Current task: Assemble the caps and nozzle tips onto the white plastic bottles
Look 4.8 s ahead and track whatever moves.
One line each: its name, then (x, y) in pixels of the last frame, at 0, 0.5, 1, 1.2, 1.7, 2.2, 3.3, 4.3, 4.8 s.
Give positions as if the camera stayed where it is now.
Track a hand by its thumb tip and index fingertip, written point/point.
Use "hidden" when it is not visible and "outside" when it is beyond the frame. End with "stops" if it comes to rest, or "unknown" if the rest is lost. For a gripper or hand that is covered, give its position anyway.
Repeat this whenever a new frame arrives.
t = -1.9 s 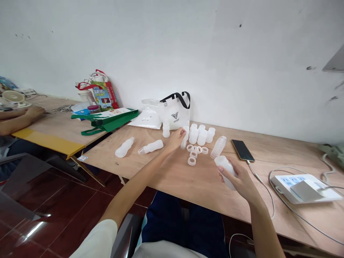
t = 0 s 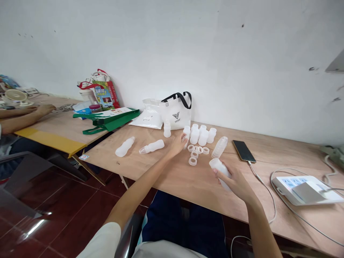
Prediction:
white plastic bottle: (221, 173) (210, 176) (200, 176) (199, 177) (233, 164) (230, 144) (218, 137) (211, 139) (211, 139)
white plastic bottle: (154, 145) (154, 145) (154, 145) (154, 145) (154, 145) (154, 145) (156, 145) (162, 144) (184, 154)
white screw ring: hidden hidden (197, 172) (193, 170) (194, 166) (202, 161) (202, 158) stops
clear bottle cap: (142, 150) (142, 150) (142, 150) (142, 150) (142, 150) (142, 150) hidden (152, 150) (171, 147)
left hand: (187, 139)/(187, 135) (204, 175)/(208, 162) (200, 174)/(204, 165) (198, 171)/(200, 170) (196, 170)/(197, 165) (200, 164)/(203, 163) (153, 151)/(154, 146) (155, 152)/(155, 146) (176, 149)/(176, 144)
right hand: (213, 169)/(214, 170) (205, 175)/(207, 161) (196, 181)/(199, 162) (195, 181)/(198, 164) (229, 163)/(235, 156) (229, 142)/(233, 140) (218, 141)/(223, 134) (219, 143)/(220, 141) (217, 155)/(217, 147)

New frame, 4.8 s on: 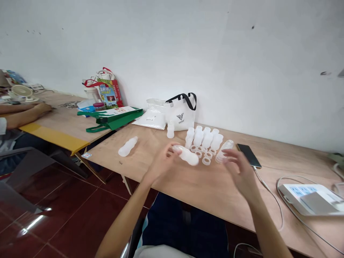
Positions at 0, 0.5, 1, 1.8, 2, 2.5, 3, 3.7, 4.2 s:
white plastic bottle: (188, 156) (207, 192) (201, 181) (242, 179) (258, 180) (260, 180) (215, 184) (203, 183) (207, 187)
clear bottle cap: (176, 149) (200, 171) (192, 164) (216, 145) (227, 137) (229, 142) stops
translucent nozzle tip: hidden hidden hidden (239, 162) (258, 162) (259, 161) (230, 167) (196, 174) (200, 175)
left hand: (180, 151)/(181, 146) (205, 176)/(208, 167) (199, 167)/(195, 162) (224, 149)/(219, 141) (232, 142)/(232, 135) (232, 148)/(233, 137) (213, 180)/(214, 180) (204, 178)/(197, 179) (208, 180)/(206, 178)
right hand: (223, 160)/(223, 151) (195, 184)/(194, 179) (191, 181)/(194, 179) (230, 168)/(233, 169) (244, 167)/(248, 167) (247, 167)/(249, 166) (208, 186)/(211, 186) (195, 183)/(200, 170) (196, 183)/(202, 168)

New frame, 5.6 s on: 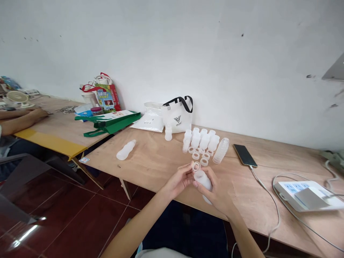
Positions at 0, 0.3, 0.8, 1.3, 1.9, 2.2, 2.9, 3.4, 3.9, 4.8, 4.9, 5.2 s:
white plastic bottle: (204, 186) (209, 183) (215, 180) (215, 177) (217, 177) (217, 176) (216, 177) (215, 177) stops
white screw ring: (199, 175) (204, 173) (208, 172) (209, 172) (210, 172) (210, 171) (209, 172) stops
translucent nozzle tip: (196, 166) (184, 149) (185, 133) (187, 135) stops
left hand: (195, 163)/(198, 170) (186, 148)/(188, 149) (189, 135)/(188, 133) (188, 140)/(188, 138) (190, 141)/(189, 137) (189, 140)/(189, 137) (188, 139)/(190, 137) (189, 140)/(191, 137) (189, 140)/(191, 137) (189, 139)/(190, 136) (188, 140)/(189, 137) (189, 141)/(189, 139)
right hand: (195, 182)/(196, 174) (199, 180)/(202, 174) (203, 178)/(205, 172) (204, 177)/(207, 171) (206, 177)/(208, 171) (206, 177)/(208, 171) (205, 177)/(208, 172) stops

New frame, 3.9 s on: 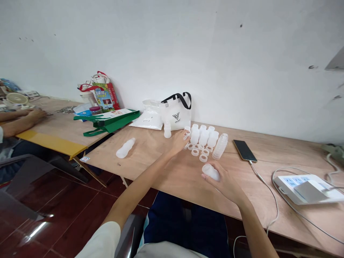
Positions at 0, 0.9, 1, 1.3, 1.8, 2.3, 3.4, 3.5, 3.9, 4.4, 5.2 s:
white plastic bottle: (212, 173) (211, 173) (211, 173) (210, 173) (211, 173) (202, 180) (237, 159) (237, 152) (226, 138) (219, 134) (219, 134)
white plastic bottle: (124, 150) (124, 150) (124, 150) (124, 150) (124, 150) (124, 150) (124, 150) (124, 150) (124, 150) (124, 150) (175, 149)
white screw ring: (206, 168) (206, 169) (206, 169) (206, 169) (206, 168) hidden (193, 170) (196, 169) (196, 160) (195, 157) (195, 157)
clear bottle cap: (133, 140) (133, 140) (133, 140) (133, 140) (133, 140) (133, 140) (133, 140) (133, 140) (133, 140) (133, 140) (184, 139)
left hand: (188, 137)/(190, 134) (188, 136)/(189, 133) (187, 136)/(188, 134) (188, 138)/(188, 136) (187, 139)/(181, 133) (203, 172)/(205, 170) (196, 174)/(196, 168) (197, 174)/(200, 168) (197, 164)/(201, 158) (181, 153)/(183, 150) (179, 153)/(176, 141)
right hand: (204, 175)/(206, 169) (203, 174)/(205, 169) (203, 175)/(205, 169) (203, 175)/(205, 170) (203, 174)/(205, 165) (195, 183)/(199, 159) (241, 155)/(249, 151) (239, 149)/(246, 146) (225, 138)/(226, 134) (231, 143)/(233, 138) (207, 165)/(204, 158)

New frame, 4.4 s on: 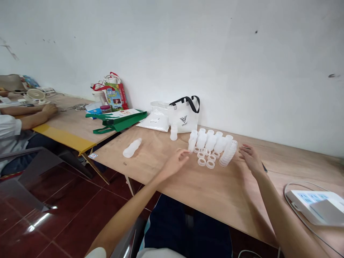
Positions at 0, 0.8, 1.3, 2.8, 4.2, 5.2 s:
white plastic bottle: (131, 149) (183, 152) (213, 190) (253, 182) (218, 184) (208, 181)
clear bottle cap: (139, 141) (192, 143) (205, 165) (209, 151) hidden hidden
translucent nozzle tip: hidden hidden hidden (254, 159) (204, 177) (195, 171)
left hand: (187, 157)/(190, 154) (187, 157)/(183, 144) (207, 171)/(211, 158) (218, 153)/(213, 144) (210, 176)/(210, 178) (195, 168)/(196, 169)
right hand: (239, 150)/(241, 145) (215, 172)/(212, 164) (210, 177)/(203, 170) (247, 171)/(245, 170) (210, 186)/(210, 184) (198, 181)/(199, 177)

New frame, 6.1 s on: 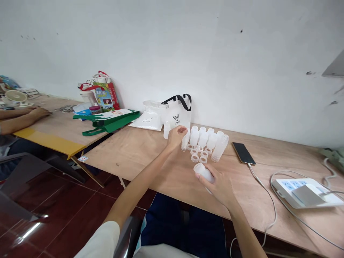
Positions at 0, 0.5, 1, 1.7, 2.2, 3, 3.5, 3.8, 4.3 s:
left hand: (187, 130)/(187, 131) (187, 135)/(187, 134) (188, 136)/(188, 133) (187, 136)/(188, 133) (187, 136)/(188, 133) (188, 137)/(188, 134) (187, 137)/(187, 134) (187, 138)/(187, 135) (196, 150)/(200, 147)

